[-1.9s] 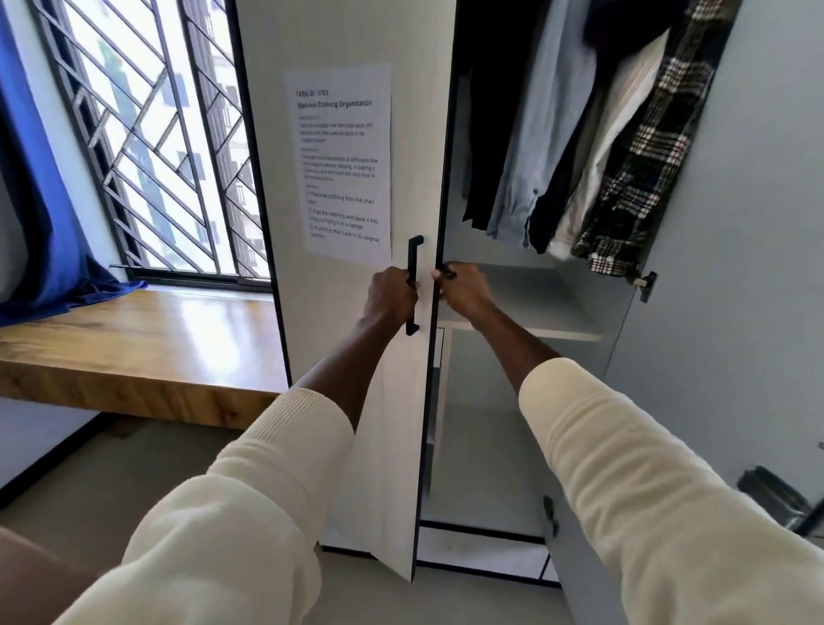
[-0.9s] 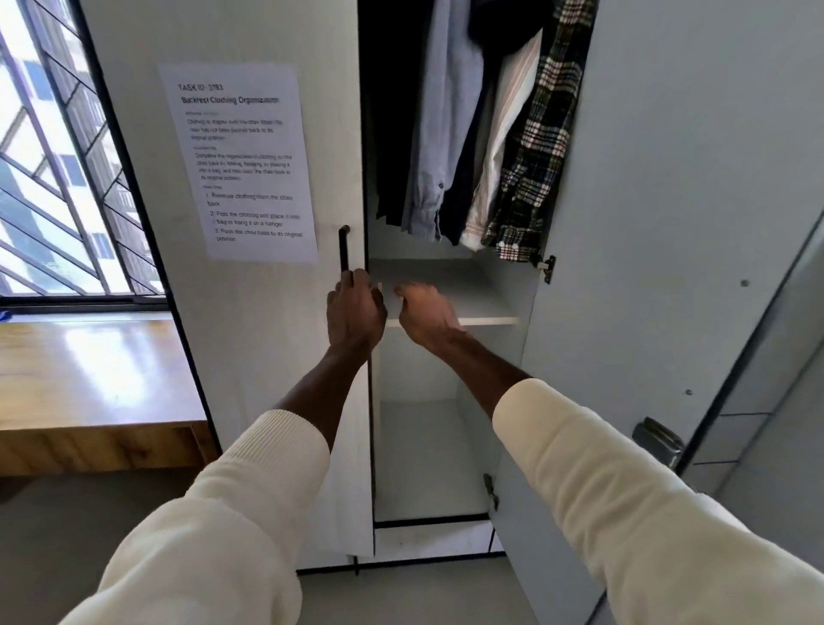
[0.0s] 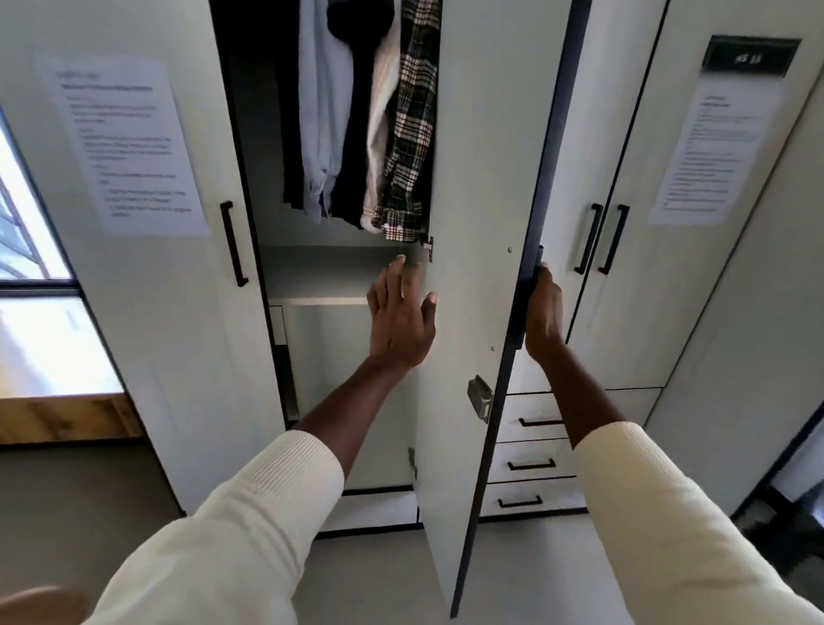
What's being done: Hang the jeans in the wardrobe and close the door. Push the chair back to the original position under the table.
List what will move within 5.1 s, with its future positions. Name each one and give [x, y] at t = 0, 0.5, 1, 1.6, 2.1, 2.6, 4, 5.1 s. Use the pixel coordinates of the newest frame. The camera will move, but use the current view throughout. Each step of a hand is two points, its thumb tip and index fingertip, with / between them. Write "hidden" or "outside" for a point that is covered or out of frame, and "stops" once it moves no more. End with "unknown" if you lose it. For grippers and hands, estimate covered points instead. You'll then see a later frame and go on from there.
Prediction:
wardrobe door with paper sheet: [161, 264] [161, 264] [146, 241] [143, 238] [152, 235] [147, 233] [25, 415] [25, 415]
wardrobe door with lock: [476, 283] [361, 271] [329, 244] [328, 236] [326, 228] [319, 226] outside outside
left hand: [430, 296]/[416, 272] [255, 264]/[245, 251] [228, 222]/[234, 227] [225, 219]/[230, 232] [236, 217]/[239, 229] [235, 218]/[232, 237] outside unknown
right hand: [540, 267]/[520, 290] [343, 250]/[329, 291] [261, 217]/[258, 253] [258, 209]/[255, 244] [263, 204]/[259, 237] [261, 206]/[273, 224] outside outside

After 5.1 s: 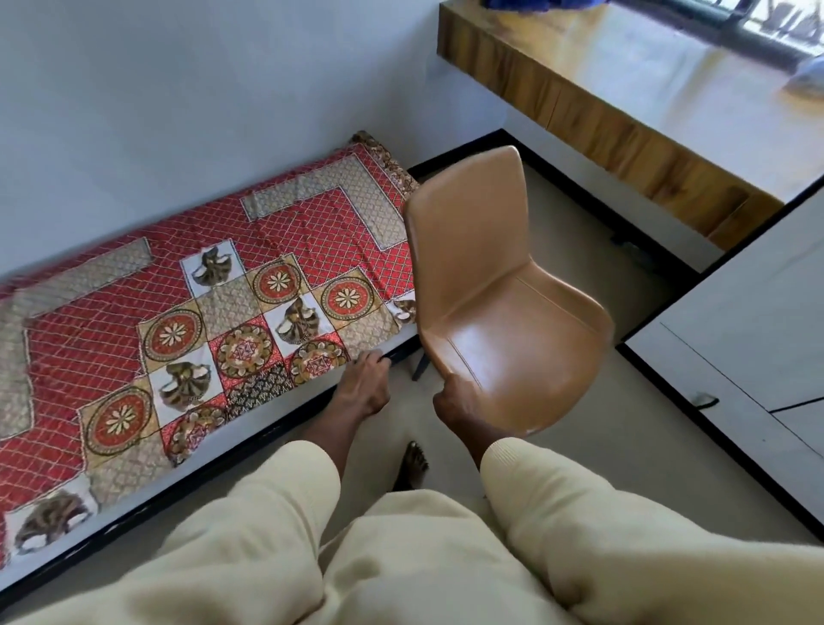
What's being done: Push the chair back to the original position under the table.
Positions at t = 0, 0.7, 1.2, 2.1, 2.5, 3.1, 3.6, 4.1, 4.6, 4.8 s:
brown leather chair: [496, 296] [507, 268] [508, 271] [515, 400] [515, 425] [508, 420] [521, 402] [561, 336] [571, 274] [584, 261]
left hand: [380, 379]/[384, 362] [381, 178]/[407, 157] [403, 170]/[432, 151] [411, 354]/[436, 337] [427, 452]/[434, 423] [436, 415]/[411, 378] [443, 371]/[426, 363] [501, 284]/[490, 280] [522, 212]/[515, 213] [542, 196]/[541, 195]
right hand: [448, 395]/[445, 387] [399, 167]/[434, 187] [414, 197]/[450, 195] [431, 436]/[429, 393] [484, 533]/[469, 474] [513, 547]/[519, 502] [574, 498]/[583, 496] [628, 378]/[629, 379] [637, 278]/[637, 281] [671, 252]/[667, 254]

